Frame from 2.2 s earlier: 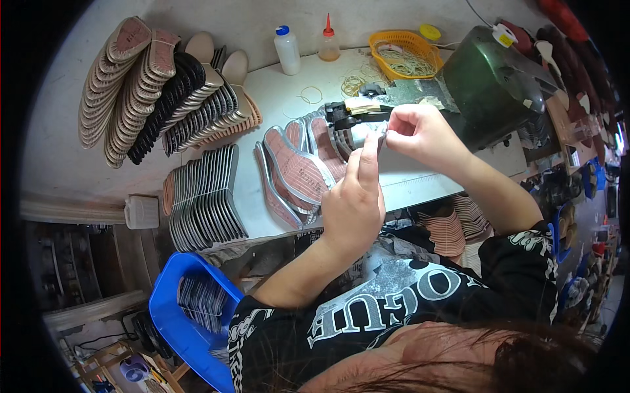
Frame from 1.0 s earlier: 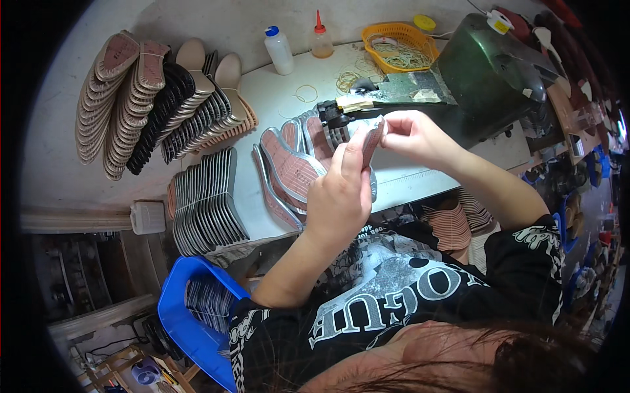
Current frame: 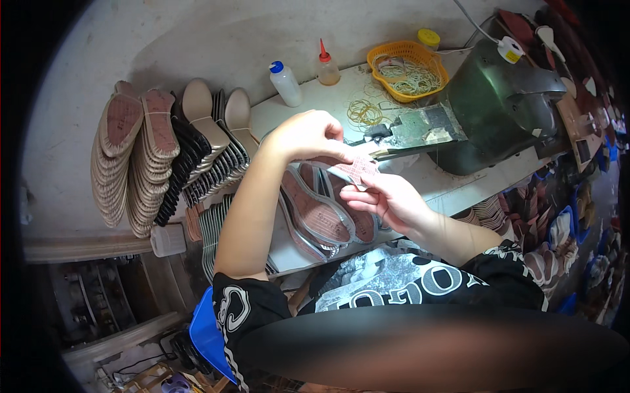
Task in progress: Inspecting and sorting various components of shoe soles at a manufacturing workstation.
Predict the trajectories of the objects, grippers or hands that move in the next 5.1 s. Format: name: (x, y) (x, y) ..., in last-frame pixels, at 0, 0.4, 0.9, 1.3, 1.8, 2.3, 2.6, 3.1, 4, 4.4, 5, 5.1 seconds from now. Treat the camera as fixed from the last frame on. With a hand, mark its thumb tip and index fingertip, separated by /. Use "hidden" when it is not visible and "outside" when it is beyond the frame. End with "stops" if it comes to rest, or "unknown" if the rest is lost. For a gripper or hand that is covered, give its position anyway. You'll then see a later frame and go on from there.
silver-edged pink insole: (340, 167) (342, 150) (339, 149) (327, 172) (329, 187) (357, 203) (365, 210) (384, 196) (313, 211) (353, 211) (369, 213) (368, 210)
left hand: (346, 158)/(331, 148) (358, 144)/(342, 140) (352, 146)/(337, 146) (352, 148)/(338, 155) (358, 156)/(343, 167) (364, 164)/(353, 182) (362, 161)/(358, 179) (362, 151)/(360, 172) (259, 201)/(308, 147) (364, 219)/(326, 169) (380, 226)/(350, 168) (380, 223)/(350, 167)
right hand: (369, 174)/(354, 179) (372, 158)/(353, 165) (376, 152)/(357, 164) (373, 147)/(358, 166) (368, 165)/(361, 176) (379, 164)/(376, 181) (381, 161)/(376, 176) (382, 155)/(372, 170) (364, 211)/(359, 184) (379, 222)/(383, 181) (396, 218)/(377, 178) (392, 212)/(375, 173)

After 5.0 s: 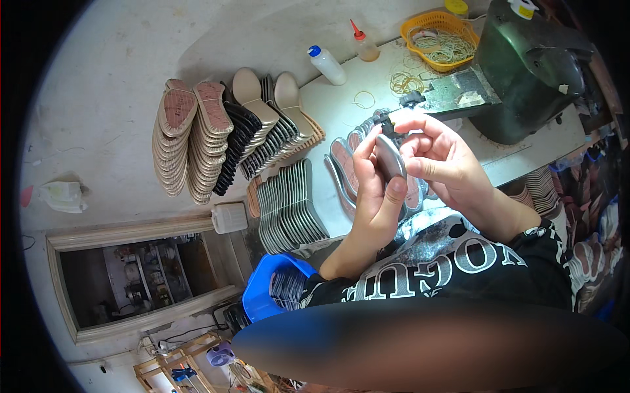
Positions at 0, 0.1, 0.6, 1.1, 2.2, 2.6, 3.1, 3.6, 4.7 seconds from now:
silver-edged pink insole: (391, 167) (389, 165) (383, 164) (377, 168) (389, 191) (375, 136) (383, 113) (373, 107) (335, 208)
left hand: (401, 179)/(374, 129) (400, 177)/(375, 129) (387, 162)/(376, 126) (373, 158)/(370, 136) (372, 189)/(414, 174) (370, 139)/(363, 133) (391, 104)/(391, 105) (379, 100)/(375, 100) (310, 204)/(322, 199)
right hand: (413, 170)/(397, 135) (409, 165)/(394, 130) (397, 149)/(388, 122) (404, 166)/(386, 136) (431, 150)/(423, 137) (418, 170)/(411, 180) (407, 143)/(394, 160) (409, 118)/(397, 137) (407, 219)/(401, 183)

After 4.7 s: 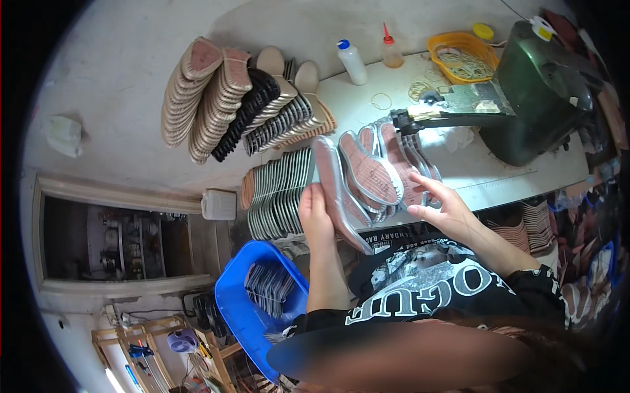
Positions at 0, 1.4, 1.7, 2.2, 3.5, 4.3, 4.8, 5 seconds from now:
stack of silver-edged insoles: (382, 172) (368, 172) (368, 173) (363, 175) (373, 183) (358, 183) (361, 181) (373, 200)
left hand: (312, 184)/(325, 183) (344, 160)/(329, 161) (338, 175)/(339, 158) (335, 176)/(335, 176) (353, 183)/(331, 175) (357, 211)/(313, 185) (348, 185)/(329, 165) (368, 170)/(340, 171)
right hand: (412, 215)/(410, 179) (381, 185)/(391, 154) (370, 181)/(376, 157) (349, 176)/(351, 160) (388, 155)/(401, 151) (393, 205)/(396, 154) (384, 194)/(386, 179) (386, 190)/(399, 218)

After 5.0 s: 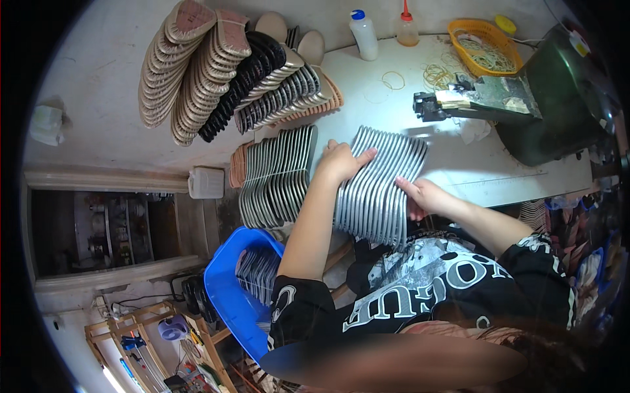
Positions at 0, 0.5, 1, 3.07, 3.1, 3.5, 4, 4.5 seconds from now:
stack of silver-edged insoles: (379, 187) (412, 197) (417, 209) (399, 221) (400, 222) (395, 192) (399, 187) (398, 186)
pale rubber band: hidden hidden hidden (408, 177) (410, 177) (397, 160) (402, 172) (397, 171)
left hand: (374, 153)/(342, 151) (422, 184)/(397, 163) (430, 200)/(410, 182) (398, 190)/(381, 182) (399, 194)/(382, 183) (384, 164)/(368, 168) (379, 170)/(373, 163) (371, 162)/(367, 166)
right hand: (397, 179)/(406, 208) (418, 214)/(403, 237) (413, 162)/(408, 159) (459, 227)/(452, 209) (459, 232)/(454, 215) (436, 163)/(442, 147) (435, 194)/(432, 177) (427, 180)/(420, 185)

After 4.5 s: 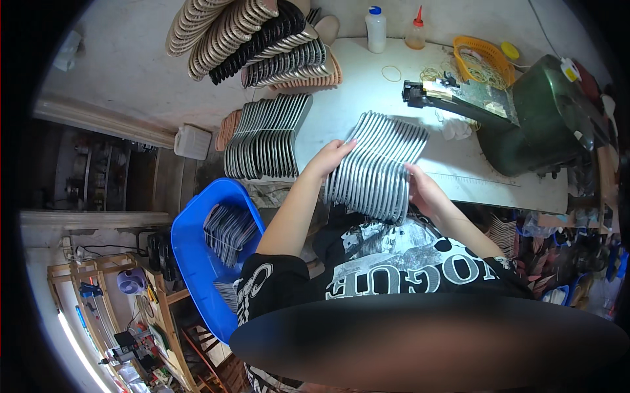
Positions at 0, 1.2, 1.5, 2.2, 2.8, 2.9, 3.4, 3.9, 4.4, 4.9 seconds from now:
stack of silver-edged insoles: (376, 165) (353, 158) (375, 170) (371, 159) (371, 161) (357, 162) (260, 139) stops
pale rubber band: (379, 155) (365, 148) (361, 146) (373, 157) (372, 162) (359, 165) (257, 131) (254, 131) stops
left hand: (355, 141)/(351, 147) (343, 177)/(326, 141) (342, 161)/(331, 138) (346, 169)/(339, 168) (358, 175)/(327, 156) (344, 182)/(311, 157) (235, 133)/(232, 125) (205, 220)/(206, 215) (238, 245)/(253, 249) (239, 258)/(235, 238)
right hand: (406, 168)/(398, 173) (381, 183)/(384, 144) (396, 158)/(397, 143) (405, 145)/(408, 146) (394, 162)/(396, 144) (384, 171)/(385, 148) (289, 170)/(292, 131) (287, 260)/(290, 334) (284, 299)/(296, 361) (246, 286)/(261, 344)

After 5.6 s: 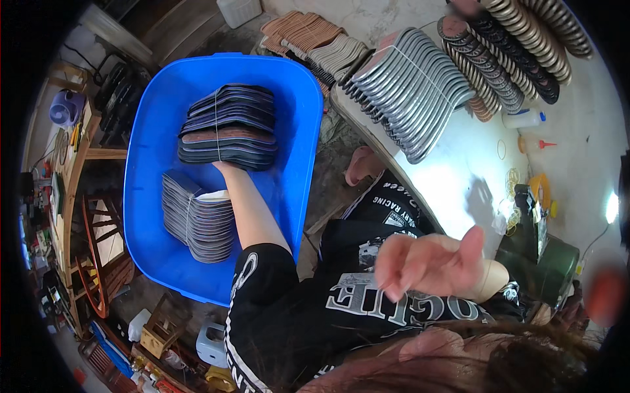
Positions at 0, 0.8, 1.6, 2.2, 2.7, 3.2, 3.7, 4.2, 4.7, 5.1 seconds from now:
bundle of dark-edged insoles: (228, 128) (245, 132) (559, 335) (508, 231) (524, 230) (481, 190) (484, 194) (519, 207) (539, 215) (496, 205)
pale rubber band: (217, 125) (269, 127) (543, 307) (527, 245) (554, 243) (487, 191) (490, 123) (497, 133) (524, 123) hidden
left hand: (179, 154)/(194, 114) (140, 129)/(169, 67) (223, 177)/(410, 212) (441, 136)/(453, 149) (459, 168)/(458, 143) (462, 191)/(465, 145) (441, 207)/(452, 148) (436, 210)/(445, 155) (432, 214)/(448, 161) (439, 205)/(446, 153)
right hand: (489, 224)/(403, 299) (497, 203)/(475, 220) (533, 235)/(494, 177) (480, 235)/(462, 213) (451, 218)/(467, 189) (456, 187)/(465, 180) (477, 123)/(476, 121) (483, 127)/(483, 129) (508, 113)/(505, 116) (472, 165)/(478, 161)

